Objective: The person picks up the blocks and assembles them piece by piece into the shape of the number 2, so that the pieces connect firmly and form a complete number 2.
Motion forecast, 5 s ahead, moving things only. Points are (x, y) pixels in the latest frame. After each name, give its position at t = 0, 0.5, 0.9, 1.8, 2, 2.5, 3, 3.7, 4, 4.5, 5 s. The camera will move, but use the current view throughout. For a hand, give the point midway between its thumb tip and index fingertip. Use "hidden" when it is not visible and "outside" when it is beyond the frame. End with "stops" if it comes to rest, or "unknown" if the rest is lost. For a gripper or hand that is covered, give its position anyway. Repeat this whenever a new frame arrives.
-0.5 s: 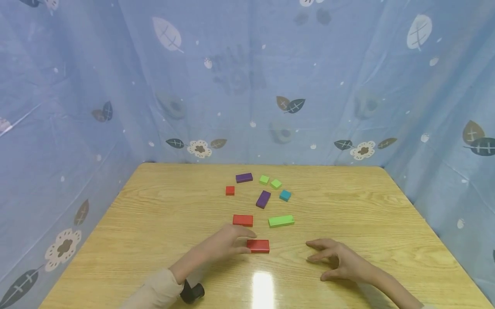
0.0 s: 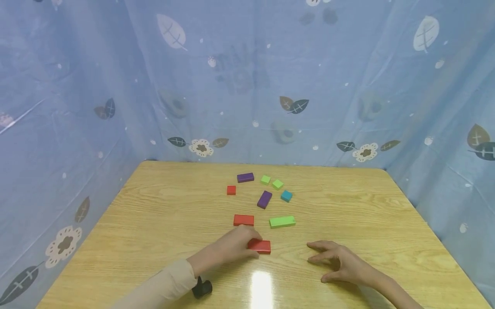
dark red rectangular block: (260, 246) (260, 253) (262, 260) (264, 271) stops
left hand: (262, 251) (262, 256) (264, 264) (267, 276) stops
right hand: (317, 272) (317, 272) (317, 272) (317, 272) (318, 272) (322, 215) (305, 198) (292, 205) (289, 214) (286, 224) (291, 225)

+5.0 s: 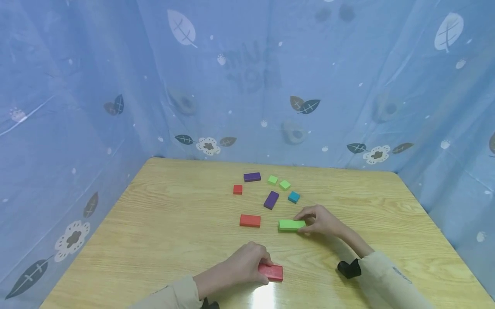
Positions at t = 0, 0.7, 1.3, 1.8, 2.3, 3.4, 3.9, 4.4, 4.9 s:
long green block: (292, 225) (302, 241) (301, 266) (299, 272) (299, 272) (295, 270) stops
left hand: (272, 277) (271, 278) (271, 278) (271, 278) (271, 278) (271, 278) (272, 278) (260, 214) (253, 216)
right hand: (298, 227) (308, 245) (306, 270) (303, 277) (296, 277) (282, 278) stops

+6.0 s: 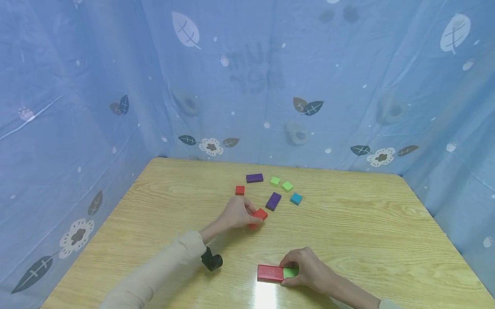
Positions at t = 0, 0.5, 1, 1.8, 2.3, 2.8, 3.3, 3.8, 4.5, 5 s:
bright red rectangular block: (258, 218) (261, 227) (267, 242) (271, 255) stops
left hand: (260, 220) (263, 229) (270, 245) (274, 258) (271, 256) (270, 253) (271, 266) stops
right hand: (281, 280) (281, 279) (281, 280) (281, 280) (280, 280) (281, 279) (280, 279) (280, 280) (287, 254) (293, 198)

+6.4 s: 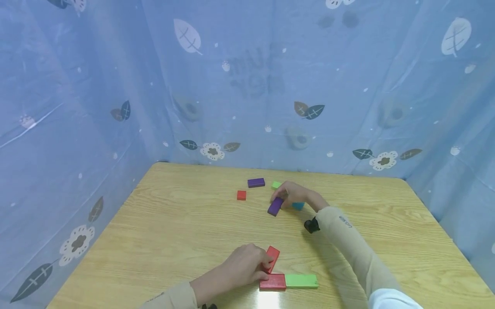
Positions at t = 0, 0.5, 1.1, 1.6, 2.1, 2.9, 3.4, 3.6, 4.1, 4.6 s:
purple rectangular block: (275, 206) (278, 206) (280, 211) (280, 224) (284, 231) (279, 239) stops
right hand: (279, 206) (281, 207) (284, 213) (283, 225) (286, 232) (281, 238) stops

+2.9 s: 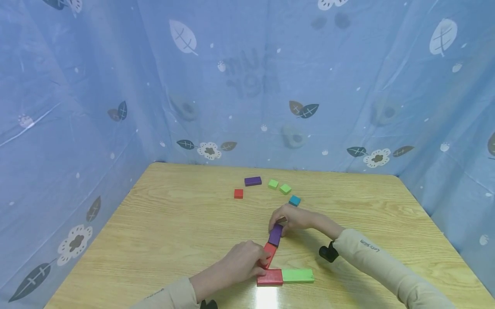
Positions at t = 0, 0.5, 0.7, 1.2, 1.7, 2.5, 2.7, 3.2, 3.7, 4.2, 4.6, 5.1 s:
small blue square block: (295, 201) (295, 201) (295, 201) (295, 201) (295, 201) (295, 201) (295, 201) (295, 201) (294, 199) (295, 196) (288, 196) (281, 199)
right hand: (278, 235) (277, 235) (276, 234) (275, 233) (275, 233) (301, 192) (304, 188) (302, 196) (297, 202) (298, 198) (292, 198) (285, 202)

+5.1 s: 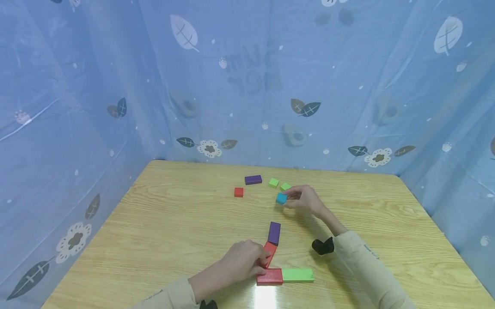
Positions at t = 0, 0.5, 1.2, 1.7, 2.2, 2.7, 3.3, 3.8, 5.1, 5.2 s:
small blue square block: (282, 198) (275, 206) (274, 215) stops
right hand: (286, 201) (279, 208) (279, 217) (278, 219) (278, 219) (291, 196) (293, 176) (284, 184) (290, 185) (290, 185)

